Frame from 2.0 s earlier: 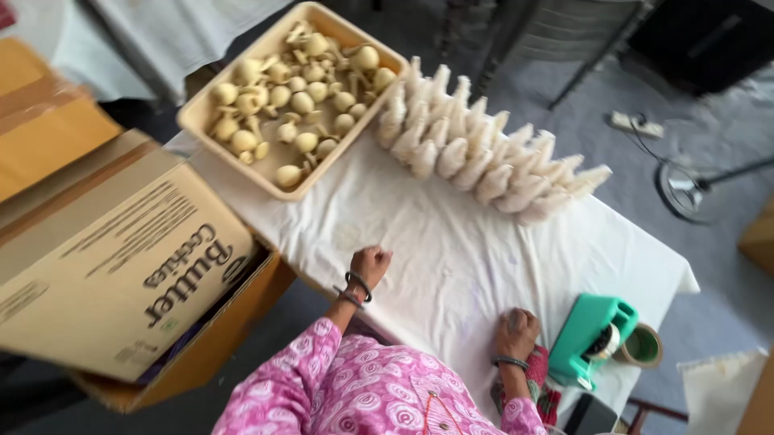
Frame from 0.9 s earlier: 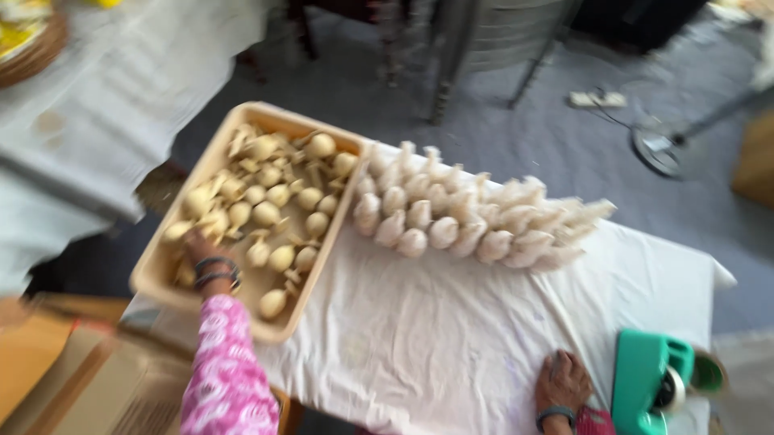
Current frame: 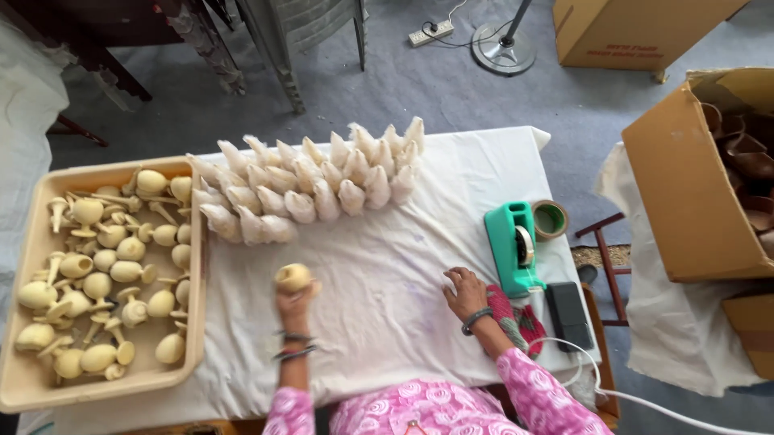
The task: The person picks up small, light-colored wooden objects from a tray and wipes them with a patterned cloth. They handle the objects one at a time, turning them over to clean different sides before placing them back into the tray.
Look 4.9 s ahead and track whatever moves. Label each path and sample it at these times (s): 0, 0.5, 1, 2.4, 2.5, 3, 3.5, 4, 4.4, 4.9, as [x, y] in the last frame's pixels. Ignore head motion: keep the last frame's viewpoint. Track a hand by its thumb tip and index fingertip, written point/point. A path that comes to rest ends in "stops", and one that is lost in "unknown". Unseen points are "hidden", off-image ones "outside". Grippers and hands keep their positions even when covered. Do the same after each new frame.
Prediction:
small wooden goblet-shaped mortar: [293, 279] [429, 288] [433, 297] [435, 301] [424, 299] [421, 288] [432, 277] [438, 285] stops
red and grey patterned cloth: [515, 319] [519, 322] [484, 300] [452, 315] [440, 310] [453, 312] [445, 306] [454, 322] [460, 310] [457, 323]
left hand: [312, 280]/[296, 272] [445, 289]/[430, 277] [449, 301]/[426, 287] [454, 308]/[432, 284] [446, 301]/[430, 285] [432, 297]/[423, 277] [436, 274]/[429, 252] [441, 287]/[434, 273] [445, 287]/[433, 273] [444, 293]/[432, 267]
right hand: [443, 287]/[445, 274] [500, 320]/[495, 298] [475, 289]/[475, 270] [436, 271]/[427, 272] [438, 287]/[433, 275] [445, 266]/[441, 271] [432, 292]/[431, 268] [442, 304]/[437, 277] [446, 298]/[442, 281] [441, 302]/[436, 288]

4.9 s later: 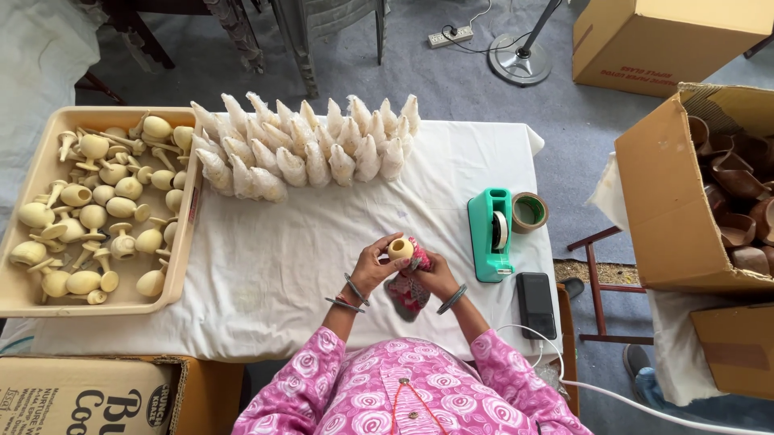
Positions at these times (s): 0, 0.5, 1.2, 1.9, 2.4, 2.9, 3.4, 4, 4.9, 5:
small wooden goblet-shaped mortar: [400, 250] [401, 247] [400, 247] [391, 241] [401, 254] [401, 251] [400, 249] [401, 242] [403, 233] [398, 231]
red and grey patterned cloth: [410, 282] [409, 286] [410, 280] [415, 249] [411, 265] [412, 290] [414, 272] [413, 278] [409, 275] [417, 258]
left hand: [406, 258]/[401, 234] [406, 259]/[402, 236] [405, 255]/[399, 234] [404, 251]/[374, 210] [408, 264]/[389, 217] [409, 257]/[393, 222] [413, 262]/[399, 221] [402, 267]/[400, 221] [416, 242]/[398, 215] [415, 240]/[397, 223]
right hand: [405, 269]/[402, 256] [407, 268]/[405, 253] [406, 265]/[406, 249] [418, 242]/[417, 233] [412, 240]/[405, 241] [421, 253]/[406, 257] [423, 235]/[418, 233] [409, 240]/[406, 234] [404, 252]/[406, 237] [407, 250]/[411, 236]

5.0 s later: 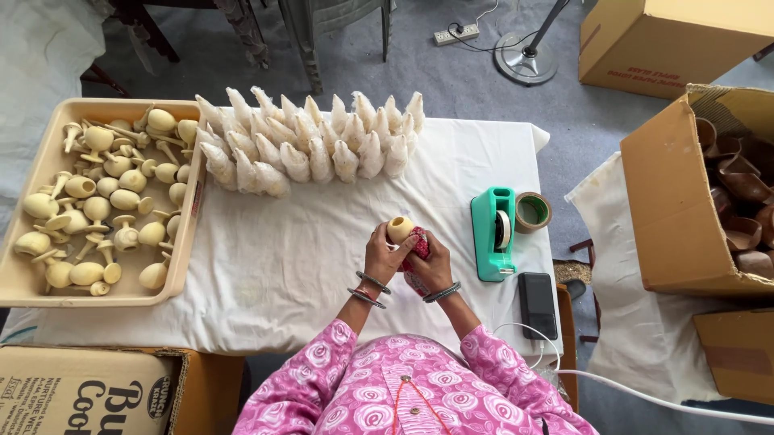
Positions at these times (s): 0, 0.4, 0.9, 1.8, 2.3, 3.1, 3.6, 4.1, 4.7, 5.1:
small wooden goblet-shaped mortar: [399, 230] [399, 231] [395, 232] [386, 233] [379, 225] [397, 233] [397, 234] [391, 226] [400, 234] [399, 231]
red and grey patterned cloth: [417, 256] [416, 264] [436, 240] [425, 257] [419, 270] [411, 246] [411, 250] [418, 255] [406, 288] [413, 273]
left hand: [416, 238]/[398, 221] [412, 241]/[406, 225] [408, 243]/[390, 218] [390, 231]/[390, 221] [363, 215]/[378, 215] [393, 222]/[401, 219] [392, 226]/[391, 220] [382, 219]/[391, 210] [402, 239]/[401, 216] [408, 240]/[400, 218]
right hand: [408, 249]/[411, 234] [413, 247]/[411, 237] [456, 207]/[457, 199] [424, 221]/[427, 223] [425, 238]/[418, 242] [420, 221]/[412, 217] [411, 234]/[404, 235] [423, 220]/[434, 220] [402, 252]/[392, 251] [404, 248]/[401, 243]

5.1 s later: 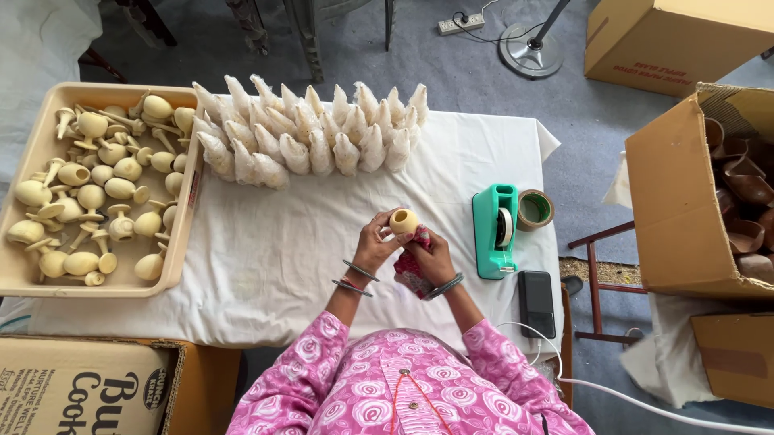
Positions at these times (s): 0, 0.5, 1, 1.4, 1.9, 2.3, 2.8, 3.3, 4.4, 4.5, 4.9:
small wooden goblet-shaped mortar: [403, 224] [378, 216] [380, 224] [385, 228] [391, 234] [390, 235] [398, 241] [394, 239] [405, 233] [404, 235] [393, 232]
red and grey patterned cloth: [415, 266] [419, 257] [423, 238] [409, 232] [405, 239] [409, 247] [416, 248] [424, 243] [422, 247] [420, 248] [426, 251]
left hand: [411, 233]/[403, 210] [373, 216]/[376, 200] [386, 227]/[380, 207] [406, 242]/[403, 231] [396, 227]/[397, 221] [396, 229]/[402, 226] [387, 226]/[406, 245] [371, 216]/[401, 232] [419, 251]/[406, 220] [417, 247]/[401, 222] [403, 247]/[388, 216]
right hand: [407, 241]/[404, 235] [443, 241]/[462, 230] [439, 240]/[441, 227] [412, 225]/[412, 215] [393, 247]/[412, 214] [399, 248]/[414, 245] [401, 247]/[402, 228] [421, 229]/[424, 228] [409, 244]/[413, 233] [405, 247]/[411, 234] [419, 246]/[427, 232]

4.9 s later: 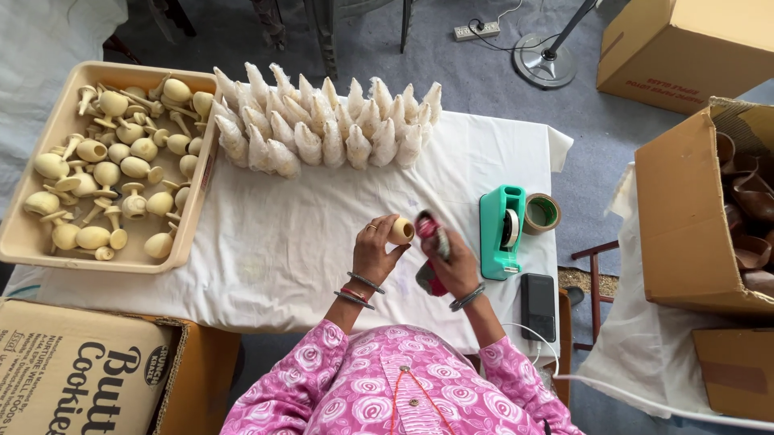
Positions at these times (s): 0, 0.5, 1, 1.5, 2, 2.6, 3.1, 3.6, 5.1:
small wooden goblet-shaped mortar: [400, 231] [403, 243] [404, 241] [405, 242] [401, 239] [407, 234] [405, 241] [411, 248] [422, 213]
red and grey patterned cloth: [432, 251] [424, 276] [415, 254] [419, 255] [421, 252] [414, 269] [419, 273] [424, 251] [448, 294]
left hand: [410, 246]/[397, 215] [403, 256]/[404, 230] [414, 247]/[406, 232] [419, 248]/[404, 236] [419, 248]/[411, 232] [406, 230]/[414, 219] [411, 256]/[408, 222] [419, 257]/[398, 205] [426, 227]/[419, 200]
right hand: [426, 246]/[434, 233] [416, 259]/[412, 253] [402, 264]/[419, 235] [402, 262]/[420, 231] [408, 259]/[419, 243] [405, 256]/[402, 252] [407, 269]/[407, 256] [427, 242]/[419, 241] [444, 292]/[448, 279]

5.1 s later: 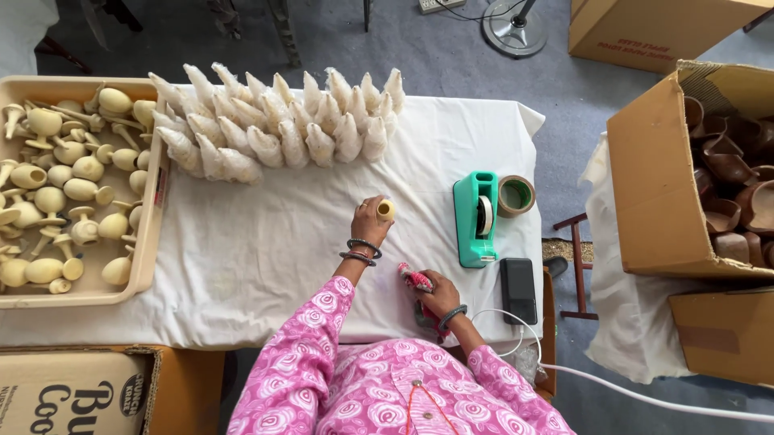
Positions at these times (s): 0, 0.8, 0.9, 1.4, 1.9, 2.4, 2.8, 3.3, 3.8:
small wooden goblet-shaped mortar: [385, 210] [396, 221] stops
red and grey patterned cloth: [420, 290] [432, 249] [432, 247] [441, 245] [449, 258] [443, 250] [444, 255] [419, 276] [412, 267]
small wooden pestle: hidden hidden hidden hidden hidden hidden [328, 247] [398, 254] [390, 239]
left hand: [392, 223]/[382, 196] [270, 253]/[257, 243] [220, 253]/[209, 246] [59, 278]/[52, 271] [110, 263]/[97, 264] [69, 262]/[78, 263] [325, 253]/[325, 249] [401, 257]/[403, 249] [399, 240]/[399, 242]
right hand: [415, 289]/[418, 274] [423, 249]/[439, 234] [426, 249]/[440, 234] [436, 241]/[451, 235] [444, 256]/[460, 244] [440, 251]/[453, 238] [447, 247]/[454, 233] [406, 270]/[405, 255] [409, 265]/[412, 242]

